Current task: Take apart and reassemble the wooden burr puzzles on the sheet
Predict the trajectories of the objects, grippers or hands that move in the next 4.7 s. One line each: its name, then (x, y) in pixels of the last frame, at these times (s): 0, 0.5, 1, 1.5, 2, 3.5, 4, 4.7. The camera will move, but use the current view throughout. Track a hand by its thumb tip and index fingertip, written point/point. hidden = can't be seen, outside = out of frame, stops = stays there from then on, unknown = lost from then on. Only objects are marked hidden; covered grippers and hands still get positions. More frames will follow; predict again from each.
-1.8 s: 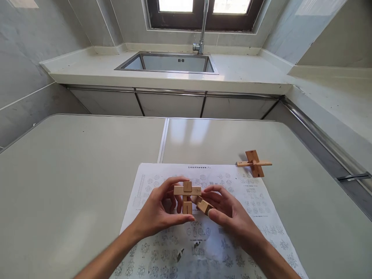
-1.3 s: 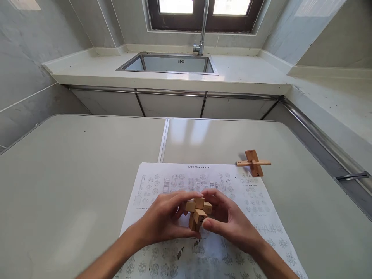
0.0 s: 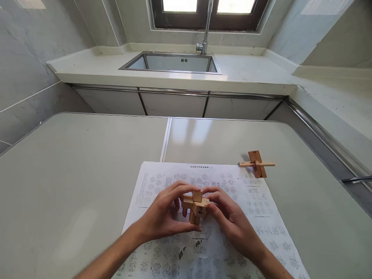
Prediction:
light wooden block burr puzzle: (196, 206) (197, 208) (201, 194) (235, 170) (241, 170) (246, 170) stops
left hand: (202, 233)/(203, 193) (199, 221)/(205, 197) (196, 216)/(199, 181) (197, 208)/(198, 183) (194, 205)/(199, 196) (194, 202)/(198, 201) stops
right hand: (208, 202)/(202, 207) (209, 201)/(204, 212) (213, 193)/(208, 200) (234, 179)/(239, 187) (241, 175)/(245, 185) (215, 191)/(225, 207) stops

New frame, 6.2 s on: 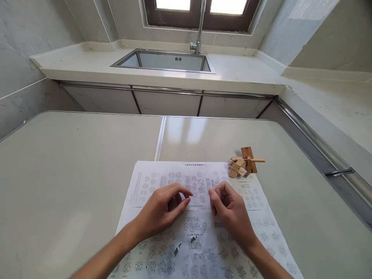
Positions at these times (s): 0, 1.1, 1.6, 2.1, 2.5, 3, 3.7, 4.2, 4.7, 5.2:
flat wooden slat with side notch: (249, 160) (249, 160) (249, 158) (254, 158) (268, 157) (226, 174) (196, 187) (195, 201) (194, 202) (195, 198)
flat wooden slat with keyhole notch: (249, 160) (249, 160) (249, 156) (254, 156) (270, 155) (228, 176) (198, 189) (195, 202) stops
flat wooden slat with closed slot: (249, 160) (249, 160) (250, 157) (254, 158) (265, 157) (224, 176) (195, 188) (196, 201) (195, 201) (198, 197)
left hand: (188, 200)/(192, 200) (189, 198)/(191, 197) (189, 198)/(191, 198) (188, 199)/(191, 198) (189, 199)/(191, 198) (188, 198)/(190, 198) (185, 189)/(183, 201) (184, 191)/(179, 203) (185, 189)/(181, 202) (193, 208)/(188, 185)
right hand: (208, 189)/(219, 204) (262, 163)/(266, 163) (256, 162)/(254, 151) (261, 163)/(263, 150) (273, 163)/(280, 151) (236, 185)/(236, 163) (214, 194)/(201, 184) (206, 193)/(205, 197) (201, 202)/(199, 209) (206, 203)/(202, 207)

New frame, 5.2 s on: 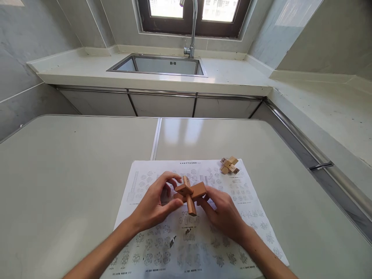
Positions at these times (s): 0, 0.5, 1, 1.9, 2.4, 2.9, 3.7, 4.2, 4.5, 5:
flat wooden slat with side notch: (188, 193) (181, 204) (184, 206) (186, 203) (188, 193) (188, 209) (189, 207) (189, 208) (189, 203) (190, 202)
flat wooden slat with keyhole notch: (189, 196) (182, 203) (184, 202) (184, 206) (184, 201) (183, 208) stops
flat wooden slat with closed slot: (191, 192) (184, 202) (183, 201) (182, 205) (180, 198) (179, 208) (180, 207) (180, 208) (181, 205) (181, 203)
left hand: (185, 201)/(182, 182) (180, 219)/(187, 181) (183, 217)/(188, 181) (184, 230)/(190, 187) (188, 231)/(186, 180) (185, 236)/(187, 183) (187, 234)/(185, 183) (186, 224)/(184, 185) (187, 226)/(187, 187) (190, 242)/(188, 183)
right hand: (199, 198)/(194, 201) (199, 206)/(191, 198) (196, 198)/(203, 214) (194, 203)/(200, 219) (193, 199)/(196, 216) (191, 211)/(188, 215) (191, 208)/(190, 215) (193, 207)/(191, 214) (193, 205)/(187, 209) (194, 203)/(194, 207)

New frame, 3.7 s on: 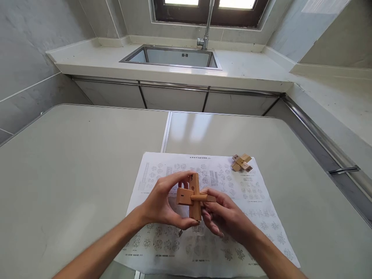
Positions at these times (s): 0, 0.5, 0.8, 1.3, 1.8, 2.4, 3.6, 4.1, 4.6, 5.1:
flat wooden slat with side notch: (199, 198) (200, 199) (200, 195) (200, 193) (198, 189) (194, 190) (195, 188) (194, 193) (195, 198) (200, 193)
flat wooden slat with keyhole notch: (195, 198) (196, 198) (195, 200) (194, 199) (193, 196) (192, 198) (190, 196) (189, 198) (189, 197) (198, 185)
flat wooden slat with closed slot: (191, 198) (191, 198) (191, 195) (191, 194) (190, 192) (189, 193) (189, 188) (187, 192) (185, 196) (192, 189)
left hand: (196, 223)/(197, 175) (198, 213)/(195, 176) (198, 215)/(198, 178) (200, 231)/(199, 175) (199, 223)/(198, 176) (200, 223)/(200, 186) (199, 220)/(196, 177) (196, 221)/(195, 179) (196, 223)/(196, 174) (199, 219)/(197, 169)
right hand: (201, 199)/(199, 206) (204, 198)/(201, 205) (204, 196)/(197, 200) (205, 194)/(204, 199) (203, 191)/(204, 199) (204, 195)/(202, 198) (200, 197)/(200, 199) (201, 202)/(196, 199) (201, 205)/(195, 202) (211, 195)/(207, 192)

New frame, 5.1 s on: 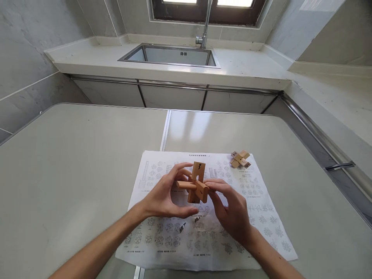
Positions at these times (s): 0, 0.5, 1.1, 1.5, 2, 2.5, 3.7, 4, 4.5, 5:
flat wooden slat with side notch: (199, 188) (193, 189) (193, 188) (191, 185) (174, 165) (175, 165) (171, 160) stops
flat wooden slat with keyhole notch: (196, 181) (193, 181) (193, 180) (195, 175) (200, 173) (207, 166) (192, 181) (191, 177) stops
flat wooden slat with closed slot: (191, 185) (190, 185) (190, 185) (192, 183) (199, 176) (207, 167) (195, 183) (190, 187) (188, 190) (187, 191)
left hand: (198, 213)/(195, 165) (199, 205)/(194, 168) (197, 201)/(189, 181) (195, 194)/(188, 177) (174, 166)/(173, 159) (181, 176)/(170, 148) (192, 199)/(192, 180) (191, 192)/(191, 178) (188, 191)/(192, 177) (190, 194)/(192, 178)
right hand: (210, 190)/(205, 187) (209, 190)/(201, 188) (205, 190)/(201, 189) (204, 190)/(202, 191) (210, 185)/(209, 185) (215, 176)/(214, 177) (204, 189)/(201, 189) (201, 194)/(198, 195) (199, 198)/(197, 199) (198, 199)/(195, 199)

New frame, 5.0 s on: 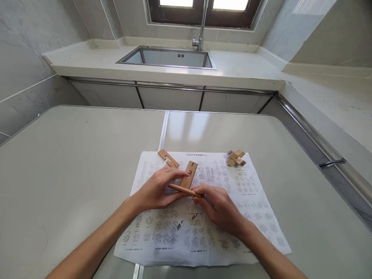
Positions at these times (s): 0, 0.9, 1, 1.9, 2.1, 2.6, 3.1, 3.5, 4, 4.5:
flat wooden slat with side notch: (168, 159) (168, 159) (168, 159) (168, 159) (168, 159) (168, 159) (168, 159) (168, 159) (168, 159) (178, 168)
flat wooden slat with keyhole notch: (188, 177) (188, 176) (187, 175) (178, 185) (177, 186) (177, 185) (166, 170) (157, 162) (159, 167) hidden
flat wooden slat with closed slot: (184, 190) (184, 190) (183, 191) (176, 204) (175, 205) (175, 207) (185, 188) (201, 170) stops
left hand: (187, 193)/(189, 177) (188, 196)/(188, 176) (187, 193)/(186, 177) (179, 171)/(178, 172) (179, 171)/(178, 172) (178, 169)/(177, 170) (163, 157)/(162, 158) (153, 152)/(152, 152) (161, 157)/(159, 153) (179, 178)/(179, 158)
right hand: (195, 198)/(192, 198) (196, 196)/(193, 198) (196, 196)/(193, 197) (190, 204)/(186, 206) (189, 204)/(186, 208) (189, 207)/(187, 210) (197, 193)/(194, 191) (209, 176)/(208, 175) (209, 176)/(207, 176) (204, 179)/(203, 170)

